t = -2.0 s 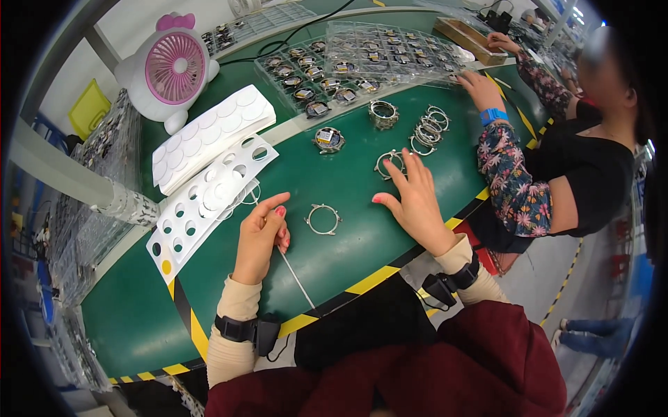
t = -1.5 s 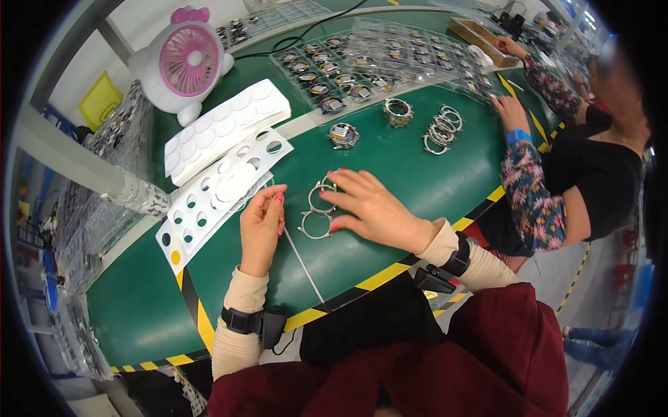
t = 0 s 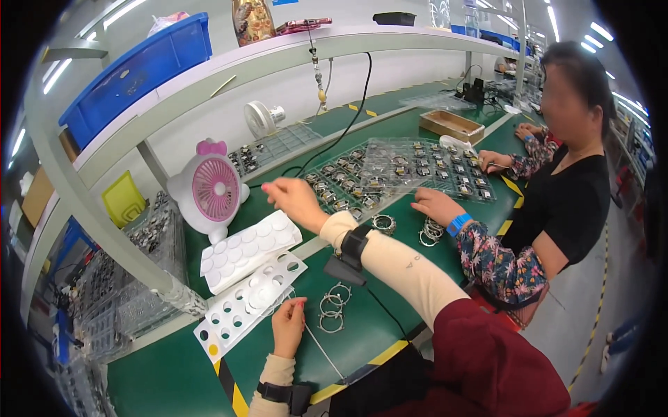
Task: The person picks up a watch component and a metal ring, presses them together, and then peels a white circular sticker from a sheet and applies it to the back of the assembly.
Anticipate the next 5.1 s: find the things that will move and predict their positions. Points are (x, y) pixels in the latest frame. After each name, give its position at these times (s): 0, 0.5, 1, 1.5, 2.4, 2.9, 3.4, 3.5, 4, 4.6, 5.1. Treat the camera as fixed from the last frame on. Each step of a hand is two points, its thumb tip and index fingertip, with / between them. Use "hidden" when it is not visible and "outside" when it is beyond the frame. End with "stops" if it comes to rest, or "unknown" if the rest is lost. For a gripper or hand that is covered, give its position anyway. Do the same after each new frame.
metal watch ring: (332, 305) (332, 305) (332, 305) (332, 305) (332, 305) (331, 300) (287, 296) (291, 301) (291, 309) (294, 312) (297, 313)
sheet of white round stickers: (249, 248) (251, 246) (229, 277) (259, 365) (269, 381) (280, 384) stops
white round sticker: hidden hidden hidden (314, 348) (308, 358) (330, 382) (286, 274) (295, 276) (288, 304) (290, 308) (295, 310)
white round sticker: hidden hidden hidden (287, 351) (286, 364) (292, 367) (298, 370) stops
left hand: (298, 301)/(303, 298) (290, 296)/(297, 292) (239, 303)/(244, 283) (244, 394)/(219, 384) (281, 368)/(262, 351) (321, 295)/(313, 292) (284, 299)/(291, 293) (285, 302)/(295, 293) (270, 299)/(289, 293) (273, 301)/(289, 296) (275, 301)/(291, 296)
right hand: (265, 204)/(266, 200) (274, 248)/(270, 246) (263, 281)/(259, 273) (300, 350)/(285, 320) (316, 366)/(304, 360) (336, 386)/(333, 380) (291, 278)/(287, 281) (295, 275)/(290, 278) (291, 303)/(292, 298) (294, 310)/(295, 298) (289, 312)/(283, 303)

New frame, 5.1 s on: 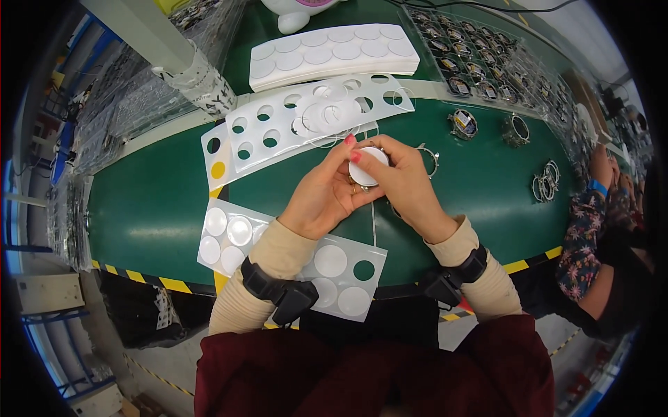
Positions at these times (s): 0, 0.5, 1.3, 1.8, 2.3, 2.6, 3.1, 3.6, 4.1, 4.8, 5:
metal watch ring: (405, 203) (405, 203) (405, 203) (405, 203) (405, 203) (405, 203) (405, 203) (405, 203) (405, 203) (377, 176) (369, 168)
metal watch ring: (366, 170) (366, 166) (352, 150) (356, 155) (458, 133) (479, 166) (475, 175) stops
sheet of white round stickers: (292, 260) (292, 260) (292, 260) (292, 260) (292, 260) (292, 260) (292, 260) (298, 261) (296, 260) (338, 255) (338, 255)
white round sticker: (368, 166) (367, 163) (346, 129) (335, 112) (344, 111) stops
white round sticker: (330, 261) (330, 261) (330, 261) (330, 261) (330, 261) (330, 261) (330, 261) (340, 253) (353, 274) (424, 184) (429, 131)
left hand: (344, 138)/(368, 142) (339, 137)/(365, 141) (322, 131)/(343, 147) (336, 138)/(351, 152) (344, 137)/(374, 147) (334, 133)/(361, 141) (310, 233)/(311, 225) (313, 254)/(305, 239) (309, 231)/(306, 219) (363, 148)/(365, 136) (360, 145)/(378, 145)
right hand: (355, 162)/(352, 145) (355, 171)/(350, 147) (361, 161)/(359, 147) (356, 121)/(355, 112) (442, 153)/(453, 125) (461, 169)/(472, 150) (424, 177)/(428, 167) (352, 251)/(345, 224) (354, 280)/(353, 271) (403, 171)/(393, 171) (409, 126)/(399, 125)

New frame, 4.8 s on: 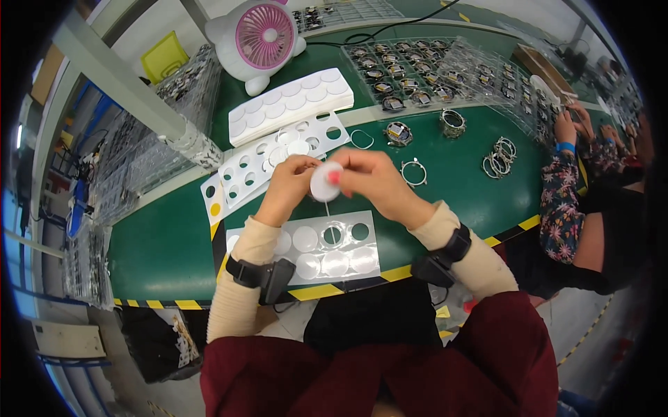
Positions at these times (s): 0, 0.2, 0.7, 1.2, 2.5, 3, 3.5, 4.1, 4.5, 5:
metal watch ring: (328, 193) (321, 188) (319, 171) (323, 182) (327, 186) (326, 184) (324, 179) (327, 182) (363, 158) (416, 168)
white round sticker: (327, 181) (332, 148) (336, 146) (321, 174) (326, 182) (325, 182) (325, 178) (300, 147) stops
left hand: (316, 175)/(318, 167) (310, 173)/(327, 170) (294, 163)/(329, 161) (304, 163)/(327, 161) (308, 169)/(329, 168) (305, 168)/(325, 168) (306, 165)/(325, 166) (312, 171)/(319, 183) (315, 171)/(336, 175) (314, 170)/(333, 171)
right hand: (332, 182)/(328, 184) (336, 149)/(330, 150) (346, 144)/(339, 144) (329, 172)/(332, 160) (318, 182)/(317, 175) (323, 192)/(316, 174) (333, 182)/(332, 156) (308, 143)/(310, 132) (361, 171)/(357, 140) (410, 184)/(416, 152)

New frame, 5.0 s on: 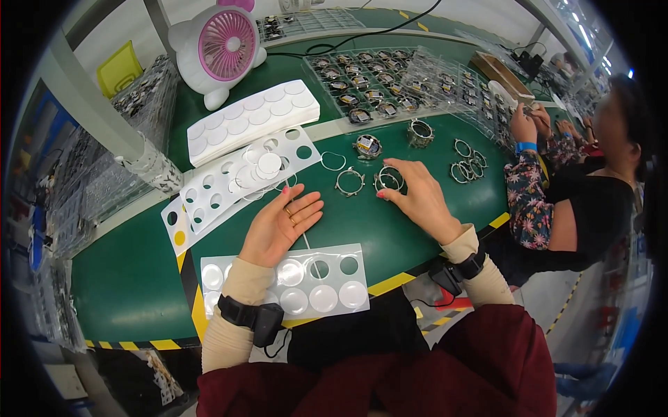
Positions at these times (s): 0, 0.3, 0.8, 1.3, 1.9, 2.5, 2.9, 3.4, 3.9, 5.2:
metal watch ring: (350, 181) (350, 181) (350, 181) (350, 181) (350, 181) (350, 181) (350, 181) (350, 181) (310, 138) (295, 198)
sheet of white round stickers: (284, 284) (284, 284) (287, 253) (302, 273) (307, 276) stops
white round sticker: (290, 272) (290, 272) (298, 236) (305, 258) (335, 309) (320, 303) (320, 301) (318, 299) (325, 307) (297, 194)
left hand: (284, 189)/(304, 188) (285, 191)/(303, 189) (274, 241)/(269, 243) (294, 281)/(278, 276) (321, 188)/(322, 183) (251, 157)/(243, 165) (243, 149)/(237, 154) (250, 140)/(256, 122) (280, 138)/(284, 127) (275, 181)/(297, 182)
right hand: (383, 196)/(388, 163) (364, 201)/(366, 171) (321, 252)/(319, 232) (310, 268)/(288, 248) (337, 308)/(326, 305) (323, 305)/(320, 304) (320, 305)/(317, 305) (318, 304)/(317, 303) (327, 311)/(323, 310) (300, 194)/(305, 179)

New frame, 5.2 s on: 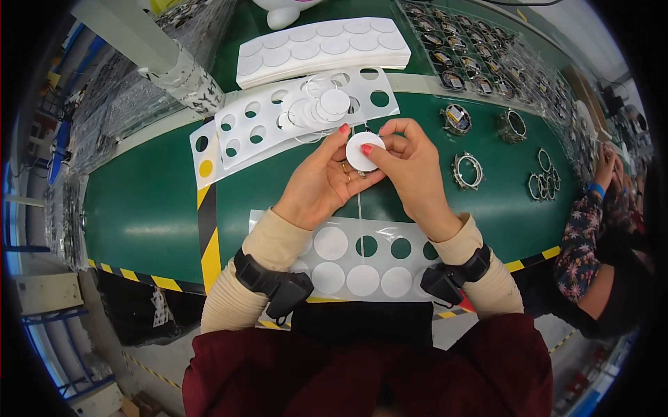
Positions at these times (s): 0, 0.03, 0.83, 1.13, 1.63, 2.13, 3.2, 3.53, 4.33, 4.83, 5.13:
white round sticker: (365, 151) (365, 152) (368, 164) (365, 162) (366, 165) (358, 160) (369, 111) stops
left hand: (340, 127)/(366, 134) (340, 127)/(366, 134) (348, 136)/(372, 143) (343, 135)/(364, 140) (352, 139)/(370, 140) (332, 129)/(355, 136) (337, 134)/(369, 136) (339, 134)/(370, 138) (342, 138)/(368, 141) (340, 139)/(367, 141) (329, 127)/(362, 131)
right hand: (367, 151)/(378, 134) (366, 151)/(378, 134) (355, 151)/(354, 148) (352, 168)/(349, 150) (369, 150)/(361, 143) (376, 145)/(377, 134) (366, 139)/(356, 128) (367, 143)/(357, 130) (359, 150)/(349, 136) (368, 150)/(351, 132) (360, 158)/(363, 118)

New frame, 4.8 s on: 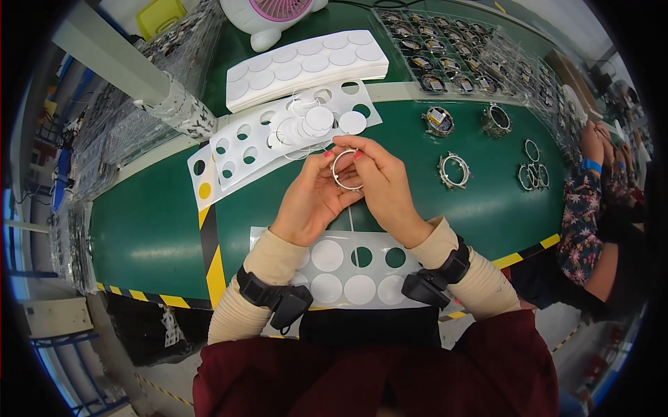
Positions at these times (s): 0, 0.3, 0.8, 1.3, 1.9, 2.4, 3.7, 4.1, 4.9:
metal watch ring: (351, 170) (340, 163) (476, 163) (496, 164) stops
sheet of white round stickers: (342, 270) (342, 270) (342, 270) (342, 270) (342, 270) (342, 270) (342, 270) (384, 228) (420, 225)
watch assembly with yellow-white module: (437, 122) (437, 122) (437, 122) (437, 122) (437, 122) (437, 122) (437, 122) (444, 110) (457, 87)
left hand: (327, 152)/(352, 152) (316, 142)/(347, 142) (324, 142)/(353, 144) (326, 143)/(350, 140) (307, 132)/(334, 119) (325, 166)/(302, 104) (300, 151)/(290, 120) (348, 243)/(340, 224) (434, 231)/(431, 223)
right hand: (354, 160)/(337, 144) (347, 168)/(345, 130) (461, 173)/(480, 145) (424, 161)/(422, 149) (377, 147)/(373, 143) (368, 152)/(362, 149) (342, 223)/(336, 190) (408, 146)/(420, 116) (447, 111)/(456, 80)

